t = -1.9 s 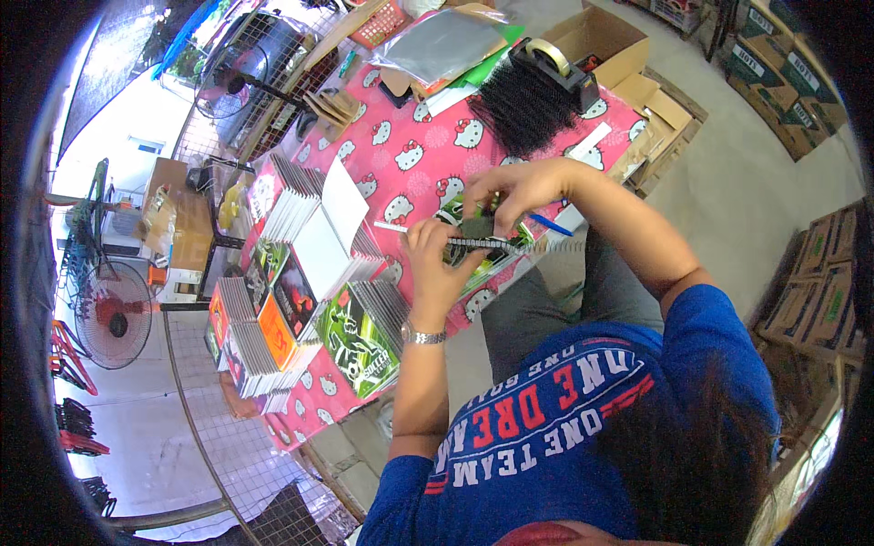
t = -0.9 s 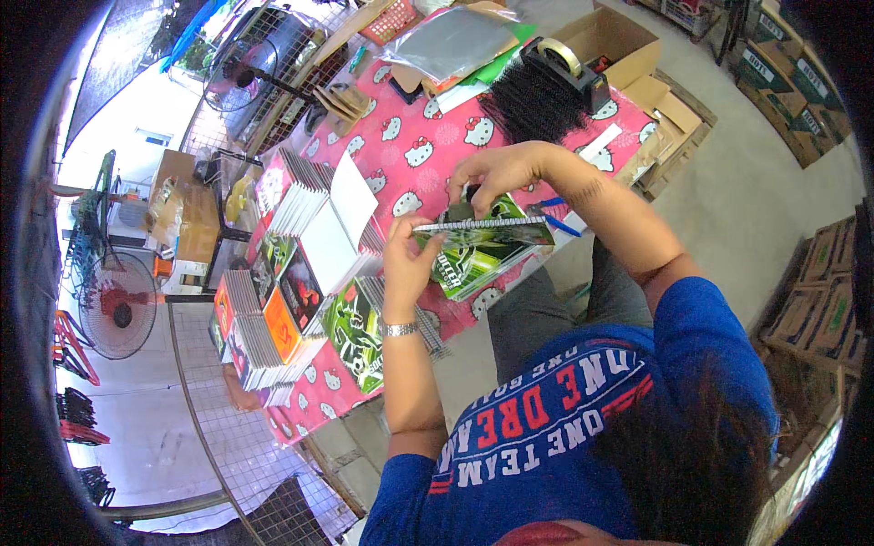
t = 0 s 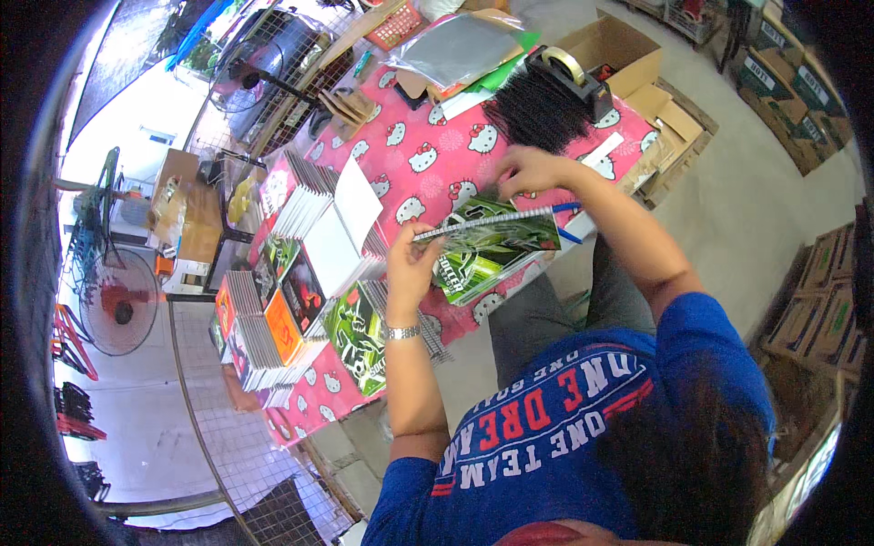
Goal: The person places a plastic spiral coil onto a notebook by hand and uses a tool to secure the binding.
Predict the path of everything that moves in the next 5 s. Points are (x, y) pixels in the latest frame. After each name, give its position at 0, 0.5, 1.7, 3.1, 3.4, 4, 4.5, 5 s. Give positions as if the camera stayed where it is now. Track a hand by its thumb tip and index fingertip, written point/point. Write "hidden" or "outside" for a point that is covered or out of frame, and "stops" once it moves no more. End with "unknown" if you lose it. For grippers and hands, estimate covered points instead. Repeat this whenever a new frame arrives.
green soccer notebook: (489, 235) (470, 211) (384, 266) (368, 333) stops
green soccer notebook: (483, 262) (483, 262) (483, 262) (484, 222) (490, 241) stops
black spiral coil: (494, 218) (447, 201) (380, 254) hidden hidden hidden hidden hidden
black spiral coil: hidden hidden hidden (556, 166) (547, 210) (552, 222) (549, 226) (545, 232)
dark green rubber pad: (494, 191) (613, 165) stops
blue-handled pliers: (564, 221) (544, 224) (521, 223) (591, 194) stops
left hand: (440, 240)/(433, 229) (423, 245)/(423, 241) (331, 285)/(327, 275) (453, 227)/(457, 209) (473, 252)/(479, 231) (493, 243)/(481, 236) (496, 239)/(487, 229) (498, 243)/(498, 225)
right hand: (505, 199)/(501, 191) (559, 230)/(554, 200) (536, 236)/(529, 204) (550, 172)/(531, 157) (530, 228)/(514, 215) (526, 230)/(511, 220) (525, 240)/(508, 220) (534, 237)/(518, 213)

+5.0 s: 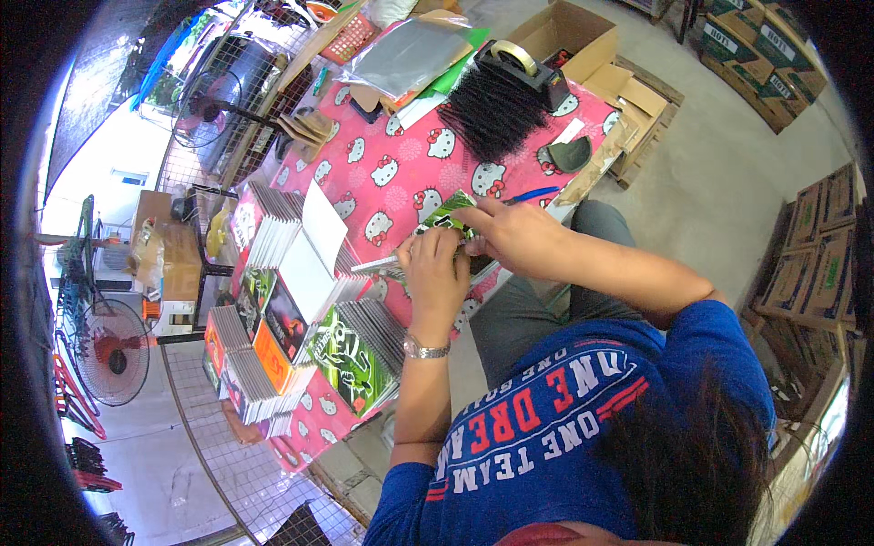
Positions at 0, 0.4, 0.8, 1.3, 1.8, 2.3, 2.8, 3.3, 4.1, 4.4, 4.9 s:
green soccer notebook: (434, 259) (431, 262) (437, 265) (439, 271) (435, 257) (441, 260) (441, 256) (443, 250) (456, 248) (459, 248) (467, 249)
black spiral coil: (505, 235) (516, 236) (516, 253) (512, 271) (510, 251) (511, 257) (518, 253) (490, 244) (481, 229) stops
dark green rubber pad: (569, 154) (559, 151) (465, 237) (474, 231) (453, 237) (461, 242) (465, 230) (429, 228) (421, 225) (417, 224) (424, 223)
left hand: (461, 253)/(457, 235) (450, 264)/(441, 246) (459, 269)/(440, 259) (465, 279)/(448, 265) (461, 260)/(438, 251) (468, 266)/(441, 257) (465, 261)/(437, 245) (438, 254)/(409, 239) (426, 252)/(407, 236) (409, 255)/(395, 242) (417, 255)/(407, 245)
right hand: (495, 241)/(475, 220) (550, 149)/(566, 128) (474, 240)/(442, 229) (471, 212)/(458, 210) (461, 233)/(472, 228) (481, 256)/(462, 247) (479, 225)/(448, 233) (442, 238)/(428, 233) (431, 231)/(417, 232) (419, 225)/(400, 231) (428, 233)/(411, 238)

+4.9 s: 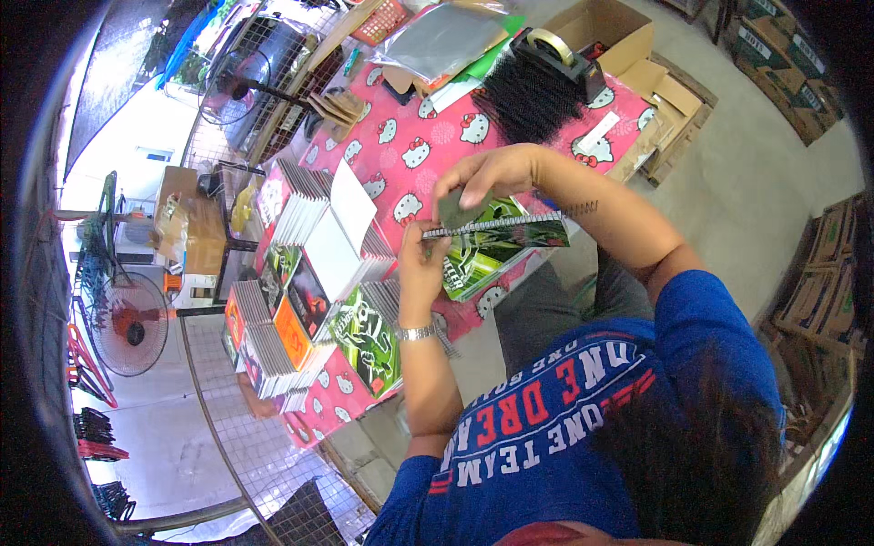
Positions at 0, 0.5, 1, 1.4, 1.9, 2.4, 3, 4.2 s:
green soccer notebook: (497, 236) (498, 223) (479, 209) (479, 206) (487, 201) (468, 196) stops
black spiral coil: (511, 221) (488, 205) (463, 197) (463, 194) (466, 192) (440, 185) (449, 186) (451, 190)
dark green rubber pad: (457, 207) (533, 169) (550, 168) (550, 168) (550, 168) (567, 183) (546, 182) (546, 182)
blue-handled pliers: (558, 213) (558, 213) hidden hidden hidden (552, 207) (538, 191) (446, 290)
left hand: (447, 239)/(437, 229) (444, 238)/(435, 232) (440, 235)/(430, 236) (444, 240)/(435, 240) (439, 246)/(420, 238) (426, 238)/(423, 239) (436, 243)/(427, 242) (441, 251)/(433, 250)
right hand: (460, 217)/(442, 222) (537, 180)/(536, 156) (453, 218)/(451, 204) (442, 229)/(436, 219) (458, 250)/(455, 231) (567, 223)/(572, 196) (561, 192)/(554, 163) (484, 282)/(463, 243)

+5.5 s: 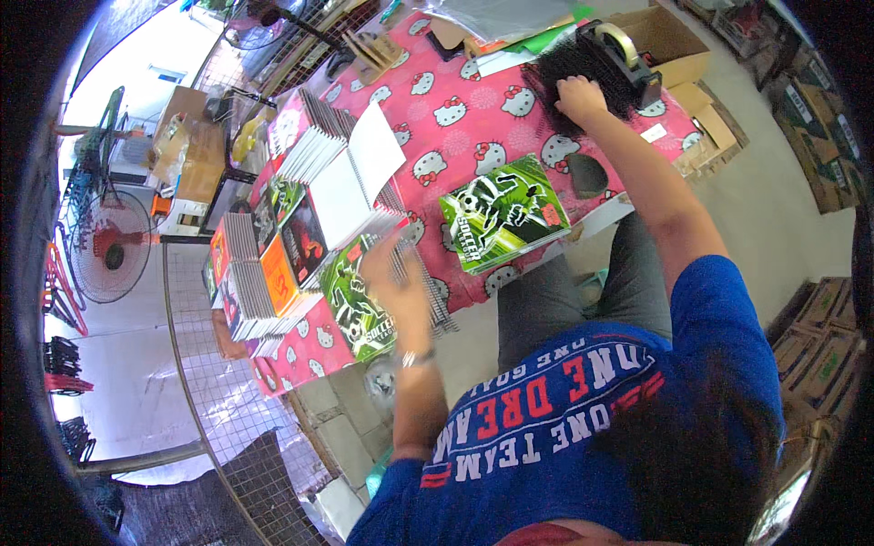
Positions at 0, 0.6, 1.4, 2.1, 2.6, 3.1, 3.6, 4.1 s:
green soccer notebook: (504, 213) (487, 209) (488, 224) (486, 224) (483, 222) (479, 222) (482, 223) (489, 220)
black spiral coil: hidden (549, 92) (579, 187) (573, 208) (568, 213) (559, 226) (560, 243) (573, 237)
dark green rubber pad: (586, 175) (586, 175) (586, 175) (586, 175) (586, 175) (586, 175) (554, 192) (531, 210)
left hand: (408, 250)/(396, 236) (483, 187)/(477, 168) (512, 221)/(507, 211) (515, 219)/(508, 212) (521, 218)/(520, 192) (510, 224)/(517, 206) (511, 234)/(497, 219) (521, 239)/(504, 224)
right hand: (564, 91)/(567, 91) (555, 94)/(550, 91) (559, 206)/(538, 195) (561, 212)/(539, 201) (541, 219)/(532, 183) (529, 205)/(528, 182) (550, 206)/(534, 188) (546, 201)/(520, 213)

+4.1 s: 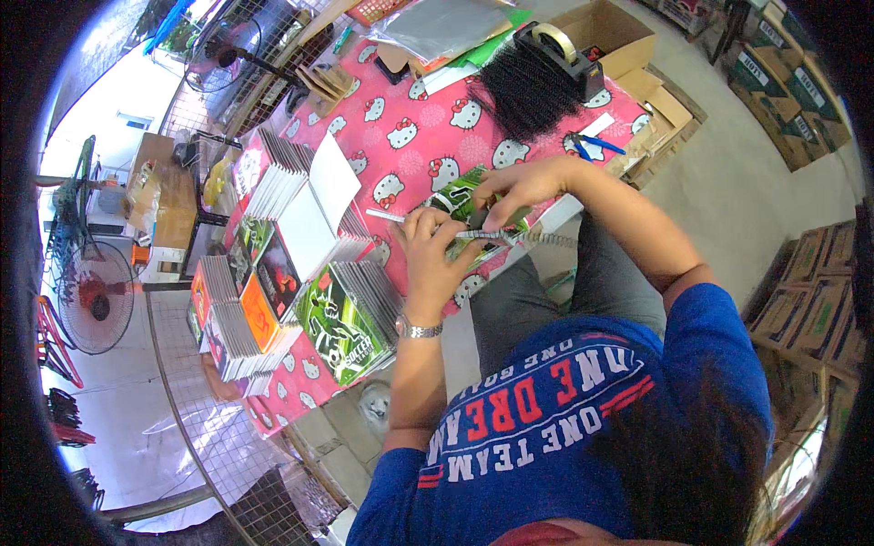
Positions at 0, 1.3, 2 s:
black spiral coil: (526, 236) (520, 222) (508, 234)
dark green rubber pad: (481, 217) (478, 200) (432, 217)
left hand: (481, 247)/(462, 235) (444, 241)/(423, 209) (430, 247)/(417, 240)
right hand: (492, 206)/(474, 221) (459, 210)/(457, 211) (441, 204)/(433, 217)

